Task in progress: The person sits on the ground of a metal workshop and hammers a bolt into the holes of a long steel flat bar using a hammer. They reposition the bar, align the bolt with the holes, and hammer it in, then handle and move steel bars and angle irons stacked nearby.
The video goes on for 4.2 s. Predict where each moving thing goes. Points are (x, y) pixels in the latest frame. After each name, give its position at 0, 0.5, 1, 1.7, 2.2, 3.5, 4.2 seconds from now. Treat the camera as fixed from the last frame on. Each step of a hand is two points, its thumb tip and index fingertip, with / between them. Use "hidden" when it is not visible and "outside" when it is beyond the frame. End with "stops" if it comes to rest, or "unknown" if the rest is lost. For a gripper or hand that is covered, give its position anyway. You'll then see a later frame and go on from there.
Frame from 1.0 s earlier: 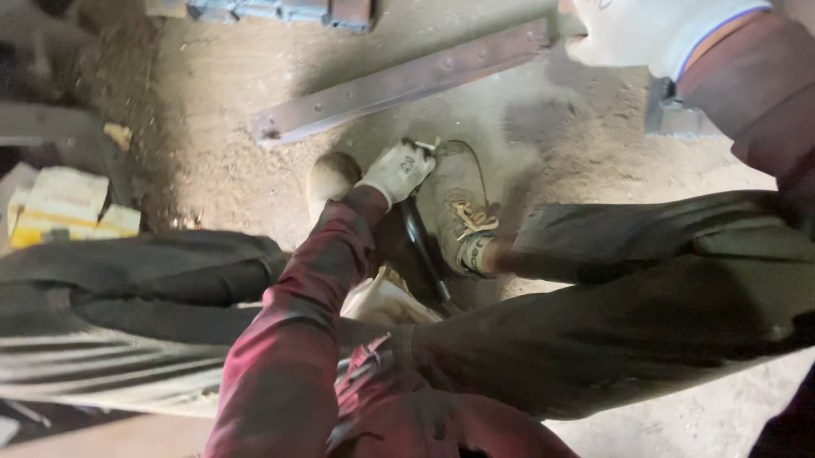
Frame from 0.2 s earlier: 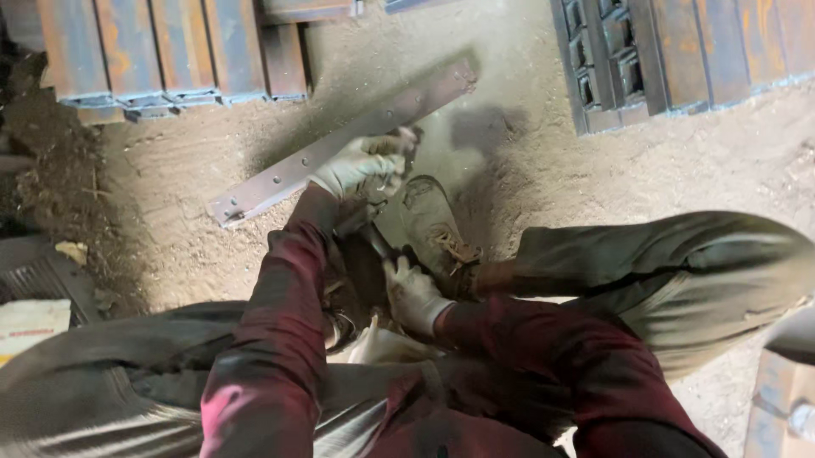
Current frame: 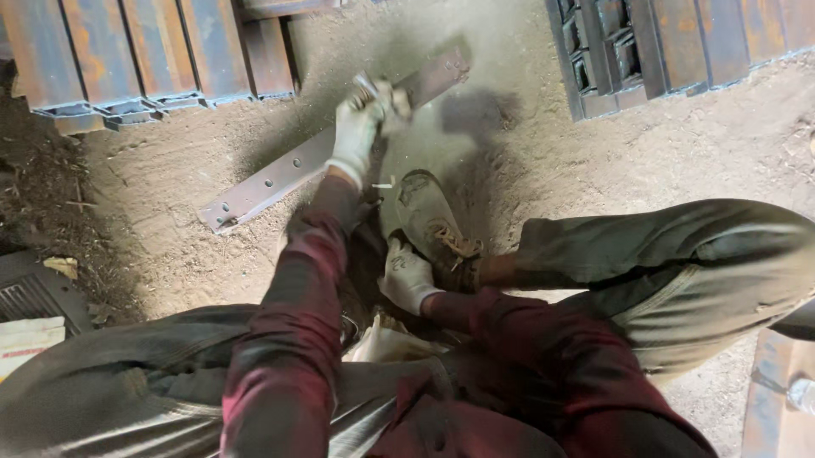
long steel bar with holes: (329, 145) (329, 145) (329, 145) (329, 145) (329, 145) (329, 145) (340, 124)
hammer: (382, 252) (392, 272) (406, 238) (501, 185) outside hidden (365, 219)
short steel bolt-like punch: (367, 88) (396, 61) (424, 23) (459, 57) (473, 48) (428, 28) (203, 221)
left hand: (391, 96)/(393, 89) (407, 73)/(409, 64) (437, 26)/(440, 17) (466, 44)/(463, 39) (469, 59)/(473, 49) (431, 26)/(440, 14) (227, 214)/(190, 219)
right hand: (382, 278)/(394, 245) (376, 271)/(387, 272) (397, 248)/(396, 252) (476, 232)/(502, 196) (648, 161)/(659, 157) (464, 82)/(477, 51) (443, 64)/(441, 43)

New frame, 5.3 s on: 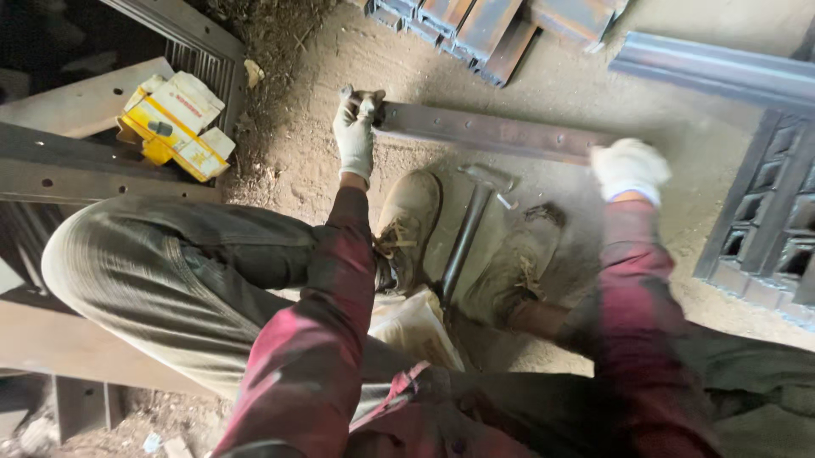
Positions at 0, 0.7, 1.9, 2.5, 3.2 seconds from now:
hammer: (470, 225) (471, 219) (483, 175) (453, 116) (438, 301)
short steel bolt-like punch: (350, 97) (370, 94) (405, 104) (410, 104) (471, 111)
left hand: (370, 94)/(373, 91) (387, 98)/(390, 93) (405, 110)/(400, 107) (410, 108)/(407, 96) (467, 110)/(463, 97)
right hand: (591, 147)/(616, 155) (445, 227)/(473, 234) (455, 216)/(453, 212) (454, 170)/(460, 168) (440, 357)/(456, 332)

